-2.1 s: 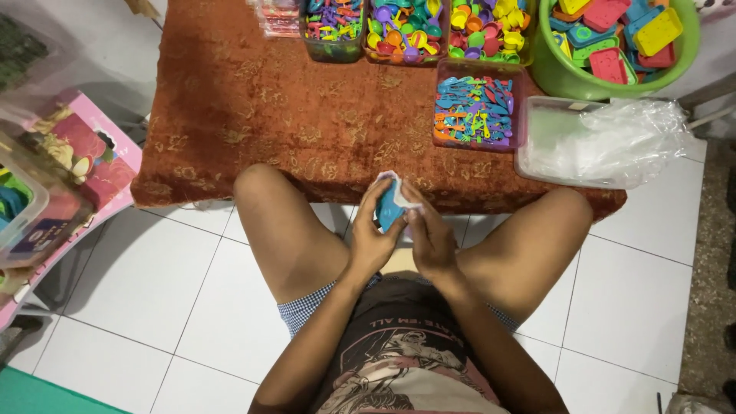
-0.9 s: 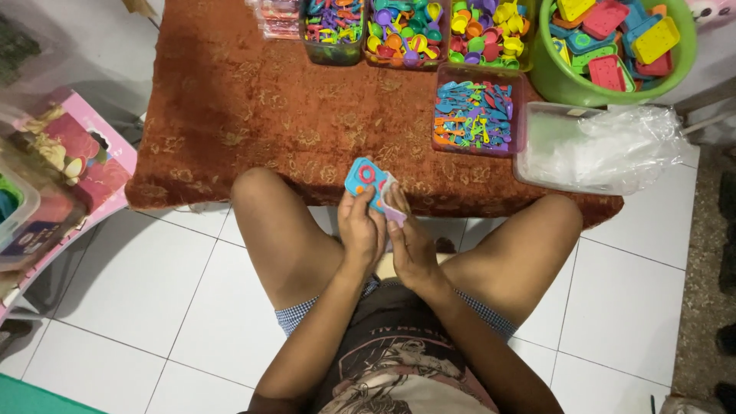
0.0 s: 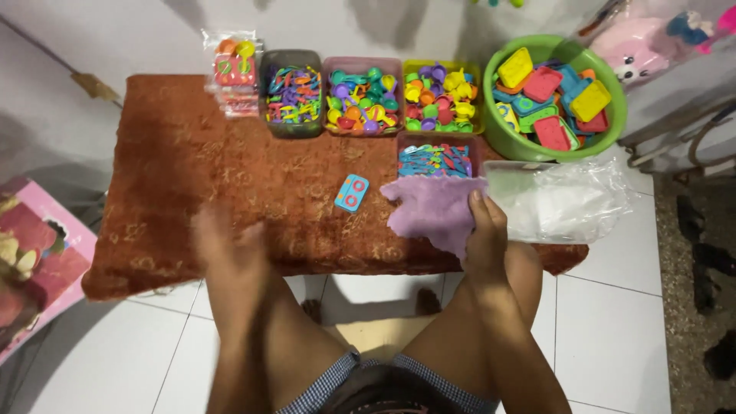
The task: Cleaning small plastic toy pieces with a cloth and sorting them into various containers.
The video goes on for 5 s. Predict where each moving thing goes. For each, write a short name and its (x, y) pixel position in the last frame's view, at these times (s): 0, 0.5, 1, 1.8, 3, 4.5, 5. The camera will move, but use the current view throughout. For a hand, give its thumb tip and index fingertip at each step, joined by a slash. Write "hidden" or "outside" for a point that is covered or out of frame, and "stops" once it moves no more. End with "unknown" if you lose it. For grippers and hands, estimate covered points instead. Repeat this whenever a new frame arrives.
purple and white cleaning cloth: (435, 210) (417, 173) (389, 148) (378, 157) (372, 165) (358, 172) (359, 168)
yellow toy stove with blue burners: (507, 116) (507, 116) (507, 116) (508, 124) (430, 99) (380, 149) (365, 140)
left hand: (261, 225)/(205, 204) (195, 342)/(211, 334) (310, 135)/(365, 130) (347, 153)/(357, 146) (339, 132)/(367, 136) (328, 151)/(356, 146) (349, 152)/(348, 145)
right hand: (475, 183)/(457, 200) (461, 150)/(461, 178) (443, 90)/(433, 102) (511, 127)/(521, 123) (442, 113)/(442, 101) (396, 144)/(404, 138) (403, 143)/(396, 131)

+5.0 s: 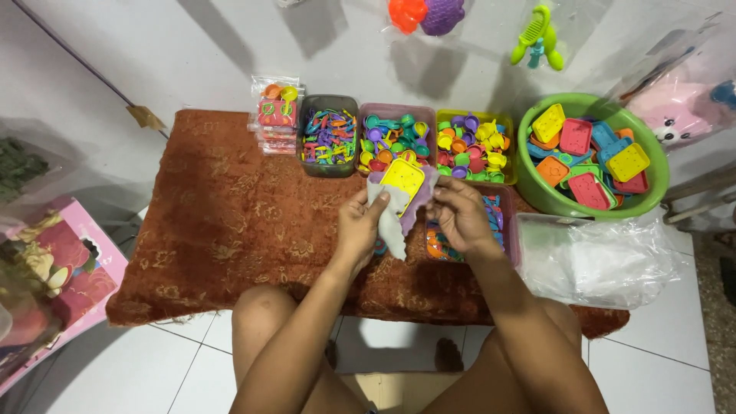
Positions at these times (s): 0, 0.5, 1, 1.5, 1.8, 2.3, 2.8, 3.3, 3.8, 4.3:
purple and white cleaning cloth: (394, 213) (400, 217) (398, 208) (409, 218) (389, 213) (387, 210) (388, 192) (389, 210) (402, 221) (396, 216)
yellow toy stove with blue burners: (401, 185) (418, 196) (415, 193) (421, 208) (396, 204) (397, 204) (433, 174) (423, 204) (425, 203) (405, 200)
left hand: (386, 197)/(385, 189) (403, 210)/(400, 194) (384, 195)/(393, 188) (409, 214)/(399, 180) (384, 197)/(373, 176) (372, 191)/(374, 176) (358, 188)/(362, 176) (360, 188)/(386, 185) (410, 216)/(402, 192) (386, 200)/(380, 179)
right hand: (439, 191)/(433, 179) (426, 186)/(427, 180) (428, 192)/(431, 181) (421, 197)/(430, 183) (408, 206)/(414, 189) (405, 209)/(408, 187) (445, 181)/(442, 172) (423, 192)/(425, 177) (420, 200)/(425, 174) (462, 170)/(418, 197)

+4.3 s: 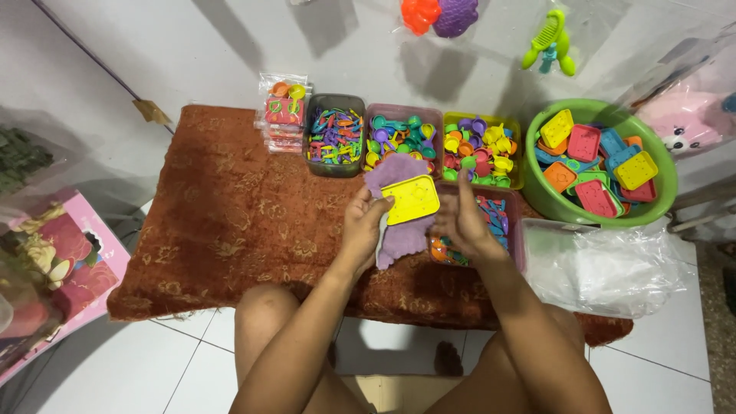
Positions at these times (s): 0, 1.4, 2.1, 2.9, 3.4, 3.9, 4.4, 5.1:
purple and white cleaning cloth: (401, 216) (411, 193) (412, 199) (386, 192) (405, 227) (421, 280) (424, 297) (421, 310)
yellow toy stove with blue burners: (411, 200) (396, 201) (394, 207) (385, 219) (399, 253) (415, 300) (416, 296) (418, 313)
left hand: (392, 199)/(386, 178) (385, 196)/(389, 174) (381, 189)/(398, 184) (377, 199)/(395, 201) (395, 244)/(393, 222) (420, 320)/(416, 280) (412, 303)/(418, 273) (426, 343)/(407, 288)
right hand: (469, 171)/(423, 197) (411, 206)/(400, 184) (421, 201)/(403, 191) (393, 215)/(384, 185) (412, 256)/(406, 220) (437, 300)/(424, 267) (434, 322)/(417, 288) (444, 340)/(423, 301)

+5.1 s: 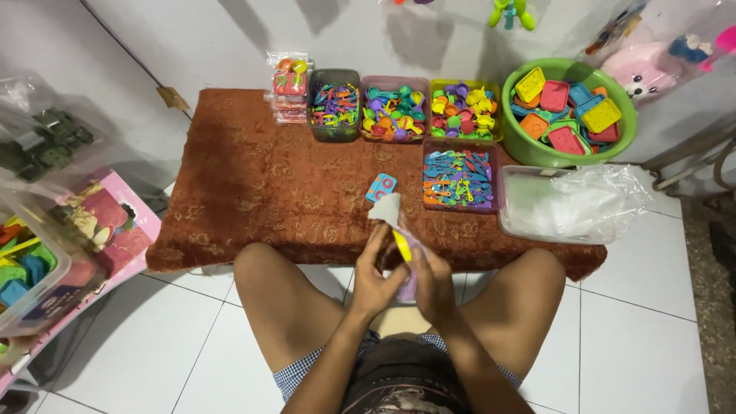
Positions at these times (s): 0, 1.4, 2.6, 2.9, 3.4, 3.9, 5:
purple and white cleaning cloth: (399, 232) (389, 233) (384, 240) (394, 238) (385, 232) (387, 237) (386, 240)
yellow toy stove with blue burners: (403, 246) (379, 264) (368, 260) (382, 255) (376, 261) (379, 261) (372, 266)
left hand: (410, 271)/(391, 226) (373, 257)/(389, 247) (355, 250)/(375, 235) (364, 245)/(381, 228) (361, 264)/(375, 231) (368, 263)/(382, 235) (356, 243)/(361, 234)
right hand: (417, 251)/(402, 227) (388, 265)/(375, 233) (390, 277)/(374, 254) (401, 261)/(388, 236) (391, 266)/(383, 235) (400, 266)/(388, 234) (380, 275)/(375, 249)

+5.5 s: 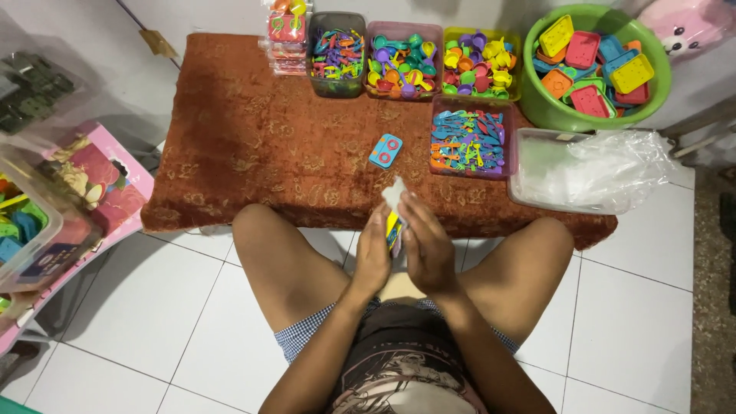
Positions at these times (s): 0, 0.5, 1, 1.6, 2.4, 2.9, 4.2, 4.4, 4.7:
purple and white cleaning cloth: (397, 205) (413, 202) (418, 207) (405, 192) (396, 191) (391, 223) (402, 215) (400, 211) (408, 211)
yellow toy stove with blue burners: (393, 227) (403, 230) (404, 229) (390, 218) (386, 216) (373, 206) (374, 210) (388, 219) (391, 219)
left hand: (376, 220)/(401, 207) (417, 231)/(414, 198) (425, 243)/(410, 203) (372, 213)/(384, 194) (370, 214)/(380, 193) (357, 207)/(361, 187) (354, 201)/(362, 183) (376, 216)/(378, 187) (380, 218)/(381, 185)
right hand: (407, 231)/(398, 205) (420, 218)/(419, 205) (427, 215)/(425, 205) (408, 233)/(401, 199) (403, 235)/(396, 200) (381, 253)/(389, 219) (400, 241)/(392, 223) (399, 235)/(388, 220) (400, 232)/(390, 218)

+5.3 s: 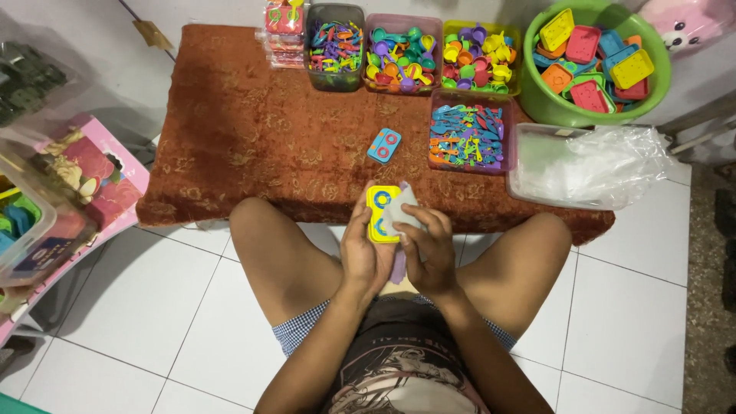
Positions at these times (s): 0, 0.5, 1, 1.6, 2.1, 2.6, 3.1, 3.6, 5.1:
purple and white cleaning cloth: (401, 215) (403, 210) (416, 202) (415, 211) (413, 215) (402, 216) (403, 212) (400, 209) (399, 217)
yellow toy stove with blue burners: (383, 214) (397, 234) (407, 221) (407, 221) (401, 227) (387, 215) (393, 221) (382, 234) (385, 233)
left hand: (367, 211)/(367, 183) (386, 224)/(389, 196) (402, 222)/(392, 186) (418, 239)/(405, 196) (412, 242)/(407, 201) (388, 228)/(392, 198) (390, 229)/(392, 195) (385, 245)/(375, 194) (368, 218)/(387, 200)
right hand: (403, 235)/(391, 225) (407, 220)/(395, 210) (423, 211)/(413, 196) (429, 223)/(419, 206) (411, 238)/(413, 211) (385, 241)/(400, 196) (405, 231)/(399, 204) (398, 236)/(391, 206) (406, 233)/(396, 206)

